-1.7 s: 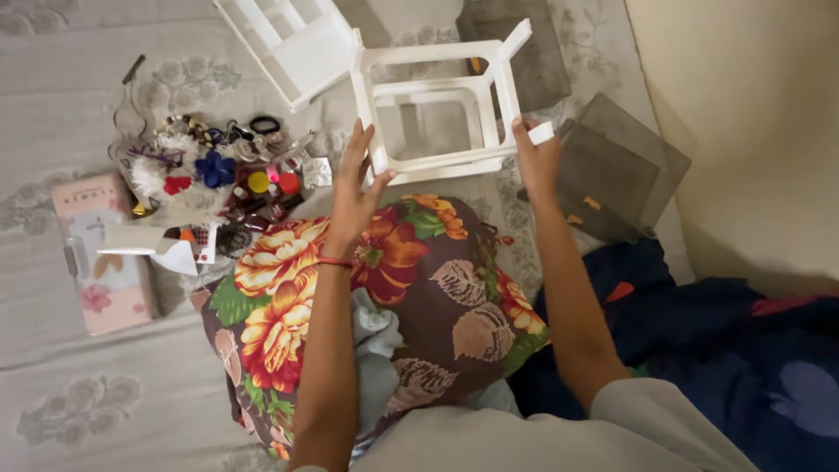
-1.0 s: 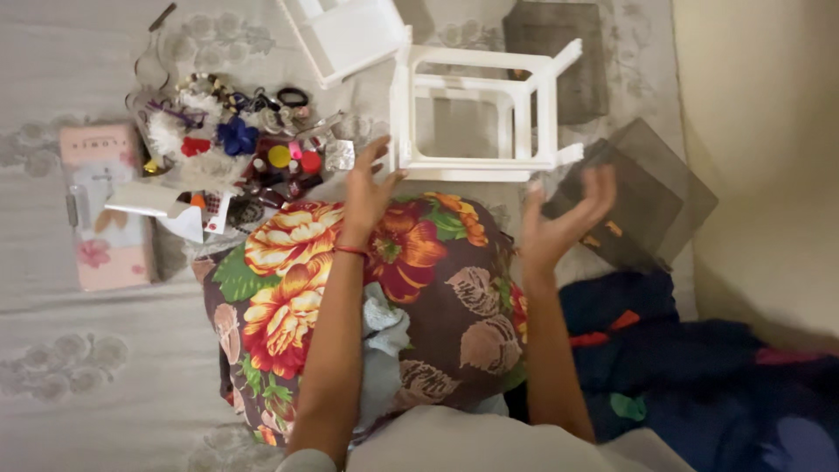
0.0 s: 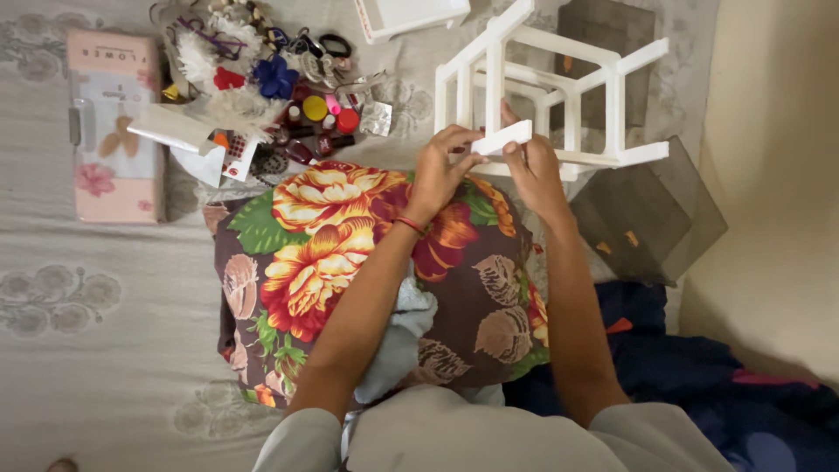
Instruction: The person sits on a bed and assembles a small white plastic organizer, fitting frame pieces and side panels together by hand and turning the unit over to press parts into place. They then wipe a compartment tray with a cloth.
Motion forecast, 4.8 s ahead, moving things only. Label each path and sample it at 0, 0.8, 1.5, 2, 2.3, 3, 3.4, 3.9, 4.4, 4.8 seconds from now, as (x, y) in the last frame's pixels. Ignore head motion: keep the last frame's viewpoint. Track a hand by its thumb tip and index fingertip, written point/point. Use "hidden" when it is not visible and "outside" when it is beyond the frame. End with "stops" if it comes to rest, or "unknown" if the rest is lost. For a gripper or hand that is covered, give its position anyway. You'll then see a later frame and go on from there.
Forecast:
white plastic organizer frame: (537, 102) (529, 104) (533, 104) (521, 104) (520, 95) (520, 102) (503, 193) (472, 348) (492, 438) outside
left hand: (485, 160)/(481, 135) (446, 148)/(452, 121) (458, 133)/(445, 107) (449, 129)/(440, 121) (447, 124)/(436, 114) (444, 162)/(441, 129) (393, 271)/(402, 239) (431, 463)/(428, 414) outside/(591, 436) outside
right hand: (501, 141)/(504, 104) (441, 137)/(455, 131) (599, 157)/(624, 151) (599, 119)/(564, 123) (590, 116)/(558, 116) (605, 61)/(595, 48) (601, 255)/(634, 228) (572, 431)/(608, 425) outside outside

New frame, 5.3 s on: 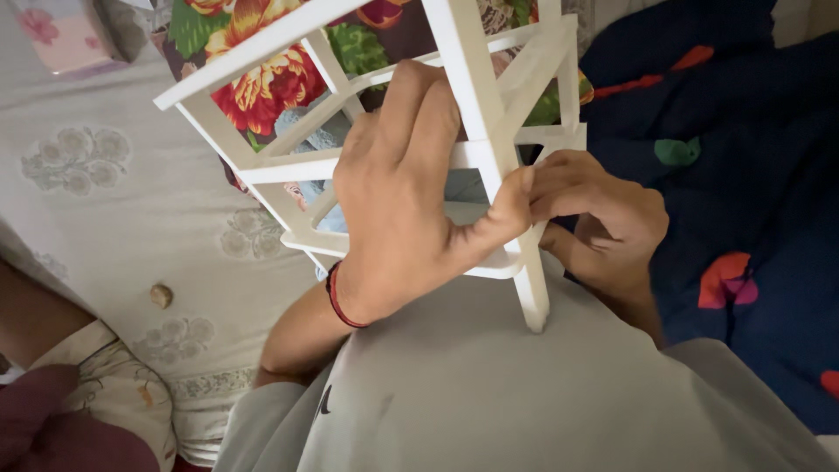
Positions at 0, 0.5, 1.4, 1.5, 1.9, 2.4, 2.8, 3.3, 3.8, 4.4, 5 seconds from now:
white plastic organizer frame: (393, 138) (410, 52) (488, 47) (481, 37) (449, 52) (479, 20) (466, 3) (479, 46) (446, 73) (447, 80) (441, 76)
left hand: (527, 167)/(480, 80) (452, 120)/outside (410, 172)/(339, 62) (401, 164)/(329, 55) (334, 168)/(282, 54) (384, 85)/outside (395, 85)/(361, 22) (407, 112)/outside (378, 101)/(343, 31) (382, 211)/(384, 162) (570, 247)/(595, 127)
right hand: (516, 235)/(533, 214) (575, 108)/(587, 84) (621, 86)/(636, 76) (622, 81)/(636, 66) (647, 70)/(657, 16) (667, 104)/outside (563, 174)/outside (510, 179)/(656, 37) (527, 214)/(658, 67) (534, 203)/(662, 60) (508, 201)/(642, 58)

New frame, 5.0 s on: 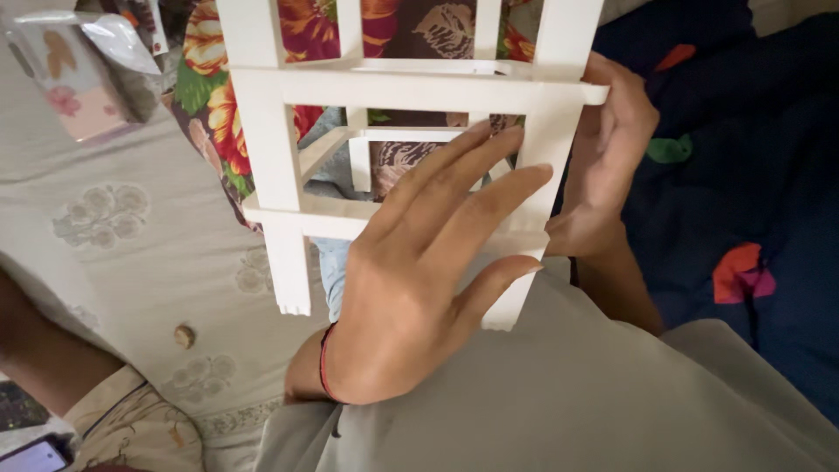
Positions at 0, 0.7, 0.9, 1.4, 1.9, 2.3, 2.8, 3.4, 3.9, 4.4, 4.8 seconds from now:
white plastic organizer frame: (413, 111) (399, 124) (388, 127) (429, 110) (449, 108) (457, 114) (459, 111) (501, 109) (504, 52) (508, 77) (535, 62)
left hand: (549, 259)/(547, 148) (536, 261)/(545, 189) (528, 262)/(527, 203) (504, 313)/(529, 190) (539, 262)/(465, 221) (462, 272)/(464, 210) (463, 279)/(460, 206) (537, 254)/(541, 209) (472, 202)/(441, 184) (469, 187)/(470, 186) (475, 158)/(468, 149)
right hand: (497, 217)/(604, 72) (482, 226)/(587, 95) (478, 223)/(578, 85) (565, 211)/(611, 88) (561, 181)/(597, 147) (561, 182)/(589, 149) (568, 180)/(570, 130) (608, 196)/(622, 163) (569, 163)/(554, 142) (517, 200)/(522, 175) (533, 190)/(550, 145)

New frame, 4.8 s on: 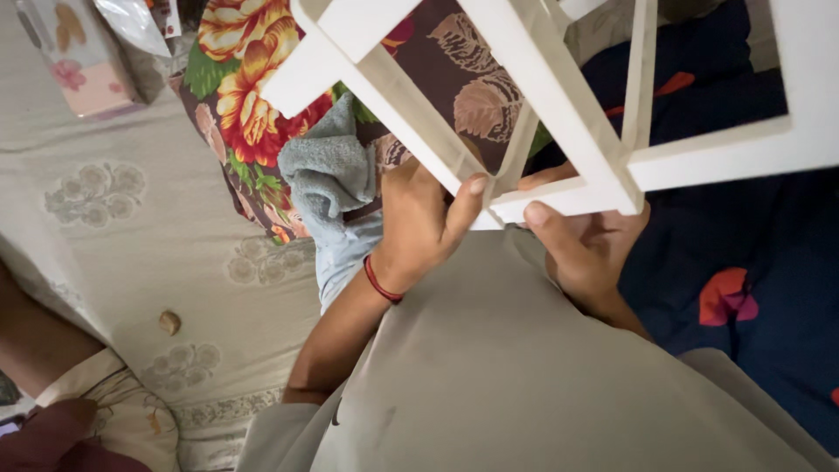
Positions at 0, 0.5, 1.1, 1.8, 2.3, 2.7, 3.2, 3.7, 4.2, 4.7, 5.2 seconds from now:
white plastic organizer frame: (551, 85) (563, 80) (463, 1) outside outside outside (576, 11) (572, 27) outside outside (488, 24)
left hand: (485, 172)/(478, 163) (507, 179)/(488, 167) (467, 123)/(480, 109) (429, 102)/(447, 88) (447, 119)/(463, 106) (445, 80)/(453, 52) (278, 9)/(340, 52) (284, 35)/(349, 123) (332, 62)/outside (371, 44)/outside (311, 80)/(328, 34)
right hand: (537, 209)/(558, 166) (548, 203)/(554, 188) (617, 126)/(598, 120) outside outside (604, 37)/outside (576, 116)/(528, 139) (543, 141)/(515, 181) (770, 34)/(712, 40) (621, 60)/(559, 45) (617, 115)/(597, 112)

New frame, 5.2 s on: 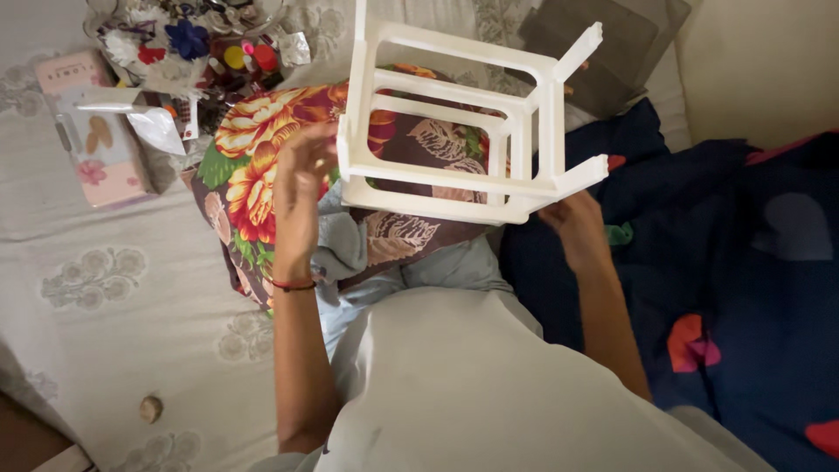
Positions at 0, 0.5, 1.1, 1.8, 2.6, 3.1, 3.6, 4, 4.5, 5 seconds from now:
white plastic organizer frame: (452, 125) (449, 124) (405, 93) (445, 102) (475, 81) (484, 75) (455, 48) (464, 21) outside outside
left hand: (312, 171)/(326, 137) (347, 171)/(350, 156) (299, 127)/(333, 129) (352, 160)/(360, 150) (372, 150)/(376, 157) (398, 164)/(382, 143) (399, 156)/(381, 136) (390, 142)/(368, 121) (363, 114)/(357, 116) (364, 116)/(358, 119)
right hand: (565, 189)/(549, 188) (509, 165)/(504, 155) (492, 170)/(490, 156) (526, 154)/(519, 143) (545, 132)/(515, 117) (561, 112)/(522, 99) (476, 142)/(456, 131) (468, 110)/(462, 95) outside outside

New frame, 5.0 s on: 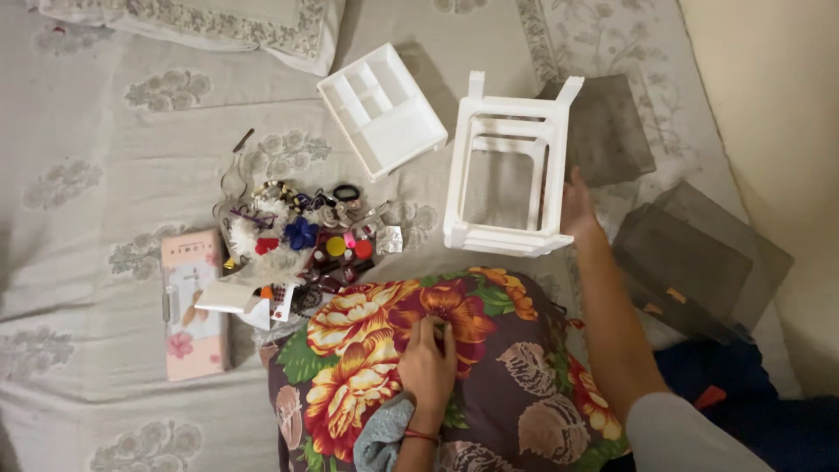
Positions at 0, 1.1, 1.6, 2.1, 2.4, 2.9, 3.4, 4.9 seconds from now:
white plastic organizer frame: (509, 170) (482, 179) (457, 165) (463, 167) (469, 173) (473, 177) (523, 167) (483, 334)
left hand: (448, 325)/(441, 326) (443, 324)/(435, 326) (442, 325)/(434, 328) (443, 325)/(436, 327) (443, 325)/(436, 327) (445, 323)/(438, 325) (445, 315)/(436, 313) (586, 461)/(590, 445)
right hand: (563, 161)/(536, 164) (511, 232)/(526, 217) (482, 225)/(482, 214) (486, 232)/(485, 224) (487, 239)/(489, 228) (488, 232)/(486, 219) (549, 244)/(542, 225) (524, 382)/(522, 370)

